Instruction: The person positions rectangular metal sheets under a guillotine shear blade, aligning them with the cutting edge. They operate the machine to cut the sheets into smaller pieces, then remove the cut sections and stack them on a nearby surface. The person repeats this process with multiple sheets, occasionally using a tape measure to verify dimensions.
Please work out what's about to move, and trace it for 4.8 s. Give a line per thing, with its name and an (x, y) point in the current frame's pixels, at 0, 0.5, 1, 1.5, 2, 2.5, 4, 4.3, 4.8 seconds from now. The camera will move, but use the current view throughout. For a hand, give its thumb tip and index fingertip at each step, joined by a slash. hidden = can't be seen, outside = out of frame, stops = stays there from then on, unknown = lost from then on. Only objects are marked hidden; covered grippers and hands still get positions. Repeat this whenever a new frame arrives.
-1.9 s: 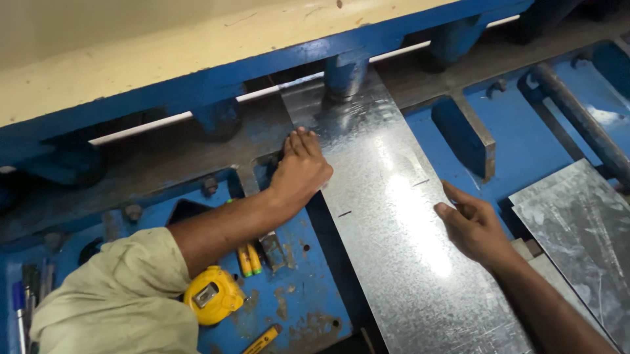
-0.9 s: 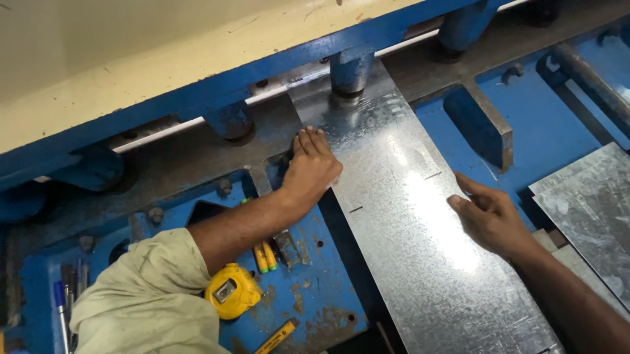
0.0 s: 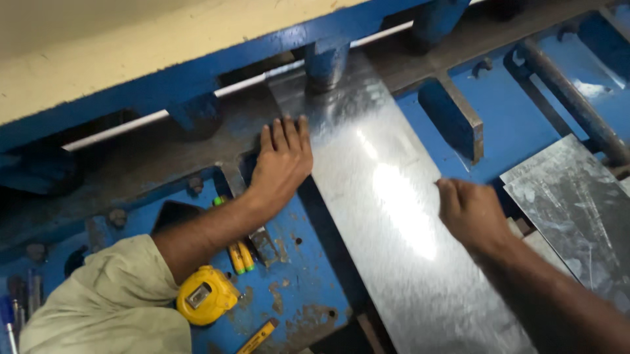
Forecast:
long galvanized metal sheet with marks: (390, 205) (414, 192) (406, 197) (396, 197) (391, 196) (388, 200) (384, 192) stops
left hand: (294, 143)/(298, 117) (314, 161)/(330, 138) (309, 151)/(312, 137) (304, 144)/(303, 140) (299, 142)/(299, 138) (297, 143)/(296, 139) (298, 139)/(295, 138) (297, 146)/(295, 138) (295, 144)/(293, 139)
right hand: (442, 179)/(447, 204) (443, 91)/(448, 89) (442, 175)/(440, 155) (462, 216)/(457, 186) (461, 216)/(453, 188) (455, 218)/(448, 191) stops

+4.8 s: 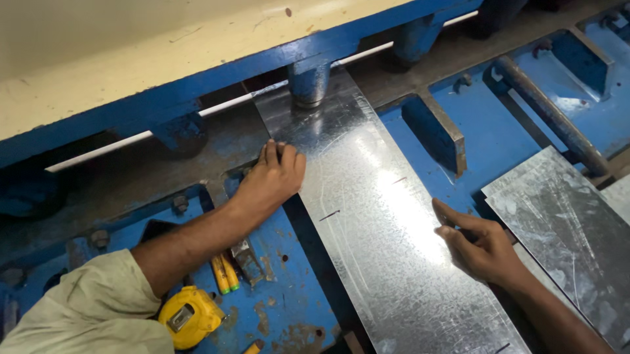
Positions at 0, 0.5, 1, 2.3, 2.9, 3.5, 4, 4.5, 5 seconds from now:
long galvanized metal sheet with marks: (374, 212) (371, 212) (374, 212) (380, 220) (381, 210) (383, 200) (382, 209) stops
left hand: (285, 161)/(284, 156) (286, 162)/(282, 155) (290, 161)/(286, 154) (288, 162)/(283, 149) (299, 165)/(305, 144) (293, 159)/(291, 149) (286, 154)/(285, 142) stops
right hand: (442, 234)/(434, 208) (444, 233)/(438, 206) (445, 235)/(437, 209) (441, 227)/(438, 197) (390, 133)/(394, 113) (455, 231)/(452, 208) (463, 247)/(454, 228) (466, 247)/(459, 225) (464, 249)/(457, 223)

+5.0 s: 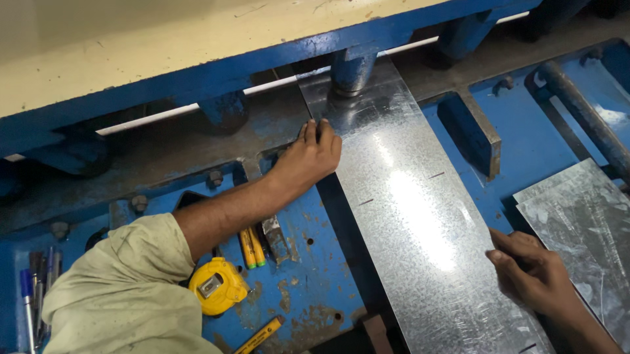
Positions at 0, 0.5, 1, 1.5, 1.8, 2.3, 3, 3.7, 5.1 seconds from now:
left hand: (318, 143)/(321, 133) (319, 141)/(320, 130) (323, 141)/(321, 130) (316, 145)/(313, 141) (316, 147)/(316, 140) (318, 141)/(315, 142) (326, 146)/(334, 131) (333, 149)/(329, 145) (322, 142)/(323, 129)
right hand: (492, 256)/(486, 230) (490, 255)/(484, 232) (490, 255)/(488, 234) (493, 254)/(491, 234) (494, 256)/(492, 235) (490, 253)/(486, 234) (472, 204)/(470, 188) (510, 257)/(516, 219) (490, 253)/(486, 228)

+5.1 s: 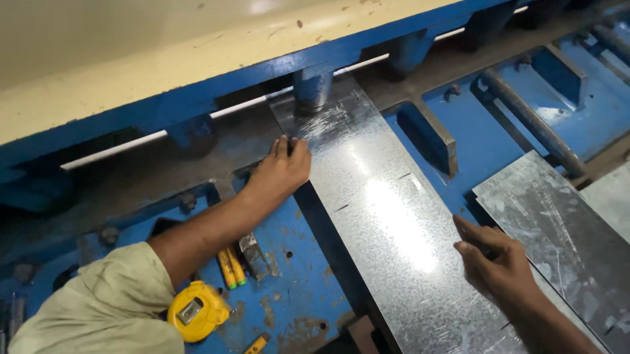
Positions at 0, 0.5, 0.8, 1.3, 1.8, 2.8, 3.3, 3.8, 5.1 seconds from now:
long galvanized metal sheet with marks: (388, 216) (387, 218) (384, 212) (389, 213) (389, 215) (386, 212) (387, 208) (382, 209) (383, 204)
left hand: (294, 158)/(295, 146) (293, 157)/(297, 143) (295, 164)/(292, 159) (298, 162)/(295, 159) (298, 163)/(296, 158) (301, 162)/(304, 147) (297, 162)/(297, 158) stops
right hand: (461, 248)/(456, 224) (458, 248)/(456, 225) (460, 246)/(455, 223) (463, 246)/(461, 221) (460, 246)/(456, 226) (461, 192)/(465, 167) (462, 243)/(458, 219) (457, 243)/(452, 217) (463, 242)/(459, 221)

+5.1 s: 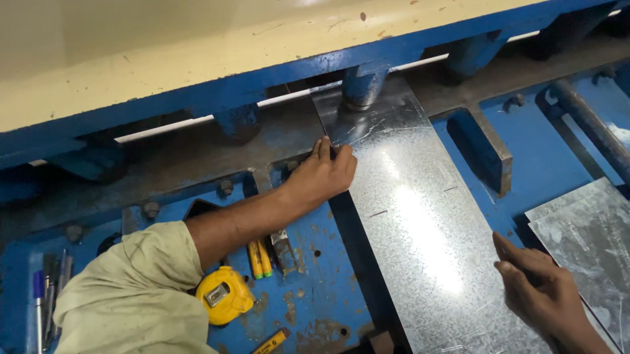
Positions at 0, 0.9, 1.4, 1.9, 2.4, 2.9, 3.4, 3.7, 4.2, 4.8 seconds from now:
long galvanized metal sheet with marks: (419, 216) (420, 218) (421, 223) (419, 217) (429, 229) (426, 226) (415, 226) (417, 224) (426, 217) (423, 217)
left hand: (340, 160)/(335, 157) (337, 159)/(334, 155) (338, 162)/(335, 159) (336, 163)/(331, 159) (336, 166)/(333, 160) (340, 163)/(337, 157) (341, 163)/(349, 147) (339, 160)/(341, 153) (338, 159)/(345, 142) (331, 158)/(340, 139)
right hand: (503, 269)/(500, 245) (499, 269)/(498, 241) (498, 271)/(495, 244) (497, 264)/(491, 238) (499, 265)/(494, 238) (500, 266)/(495, 235) (446, 129)/(464, 103) (487, 233)/(499, 196) (506, 269)/(504, 247) (497, 269)/(497, 241)

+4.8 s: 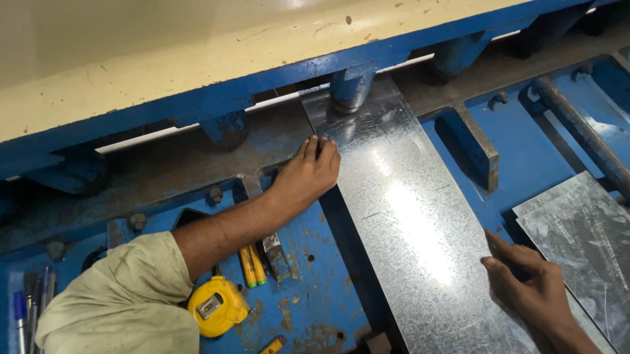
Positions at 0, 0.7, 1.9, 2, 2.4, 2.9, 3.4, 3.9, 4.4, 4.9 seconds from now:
long galvanized metal sheet with marks: (413, 216) (412, 219) (409, 219) (411, 218) (412, 218) (413, 219) (411, 224) (411, 221) (407, 208) (373, 146)
right hand: (487, 264)/(486, 236) (485, 265)/(483, 235) (485, 257)/(485, 234) (483, 256)/(483, 236) (487, 260)/(484, 235) (486, 260)/(483, 234) (485, 264)/(483, 238) (484, 260)/(479, 236) (472, 229)/(478, 199) (430, 226)/(446, 158)

